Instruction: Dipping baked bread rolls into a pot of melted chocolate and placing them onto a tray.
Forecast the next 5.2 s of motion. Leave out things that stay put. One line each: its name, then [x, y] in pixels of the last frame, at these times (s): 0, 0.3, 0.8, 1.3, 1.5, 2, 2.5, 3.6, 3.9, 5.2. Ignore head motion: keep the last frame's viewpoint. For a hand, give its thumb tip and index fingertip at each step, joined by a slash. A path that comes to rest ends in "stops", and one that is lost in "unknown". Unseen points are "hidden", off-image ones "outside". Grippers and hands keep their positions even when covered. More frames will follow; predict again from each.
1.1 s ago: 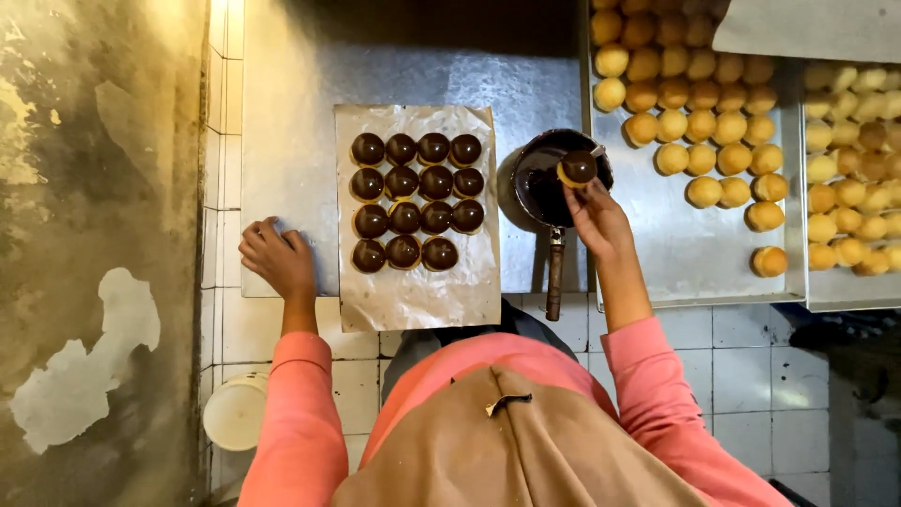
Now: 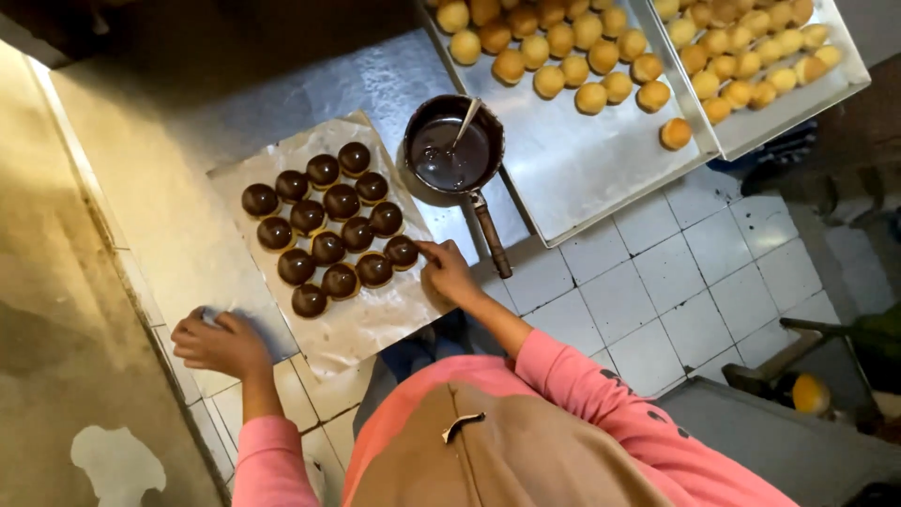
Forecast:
round bread roll: [617, 87] [617, 87] [582, 130] [550, 170] [553, 177] [558, 172] [451, 145] [473, 129] [458, 145] [334, 330]
round bread roll: [591, 97] [591, 97] [589, 110] [532, 184] [536, 191] stops
left hand: [221, 321]/[203, 310] [216, 323]/[199, 314] [218, 331]/[202, 324] [214, 326]/[200, 320] [218, 323]/[200, 316] [223, 314]/[206, 306] [230, 313]/[210, 304] [226, 312]/[208, 303] [227, 308]/[210, 299] [234, 306]/[216, 297]
right hand: [431, 267]/[419, 244] [458, 240]/[448, 211] [579, 120]/[599, 85] [528, 199]/[537, 171] [548, 183]/[558, 160] [561, 158]/[551, 160] [451, 156]/[452, 125] [491, 133]/[483, 125] [479, 154]/[468, 144] [387, 312]/[380, 302]

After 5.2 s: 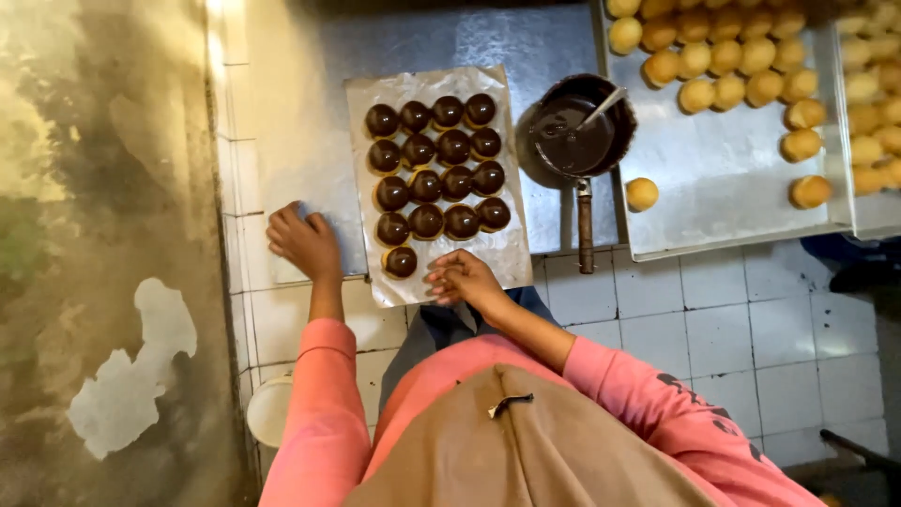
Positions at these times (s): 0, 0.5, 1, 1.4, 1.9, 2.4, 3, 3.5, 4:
round bread roll: [641, 194] [638, 194] [645, 195] [585, 137] [561, 142] [608, 117] [466, 263] [436, 260] [436, 260]
right hand: [450, 267]/[446, 256] [644, 190]/[656, 192] [635, 203]/[658, 191] [580, 150]/[598, 125] [559, 152]/[571, 137] [618, 128]/[617, 122] [487, 258]/[483, 252] [456, 268]/[455, 261] [474, 277]/[472, 267]

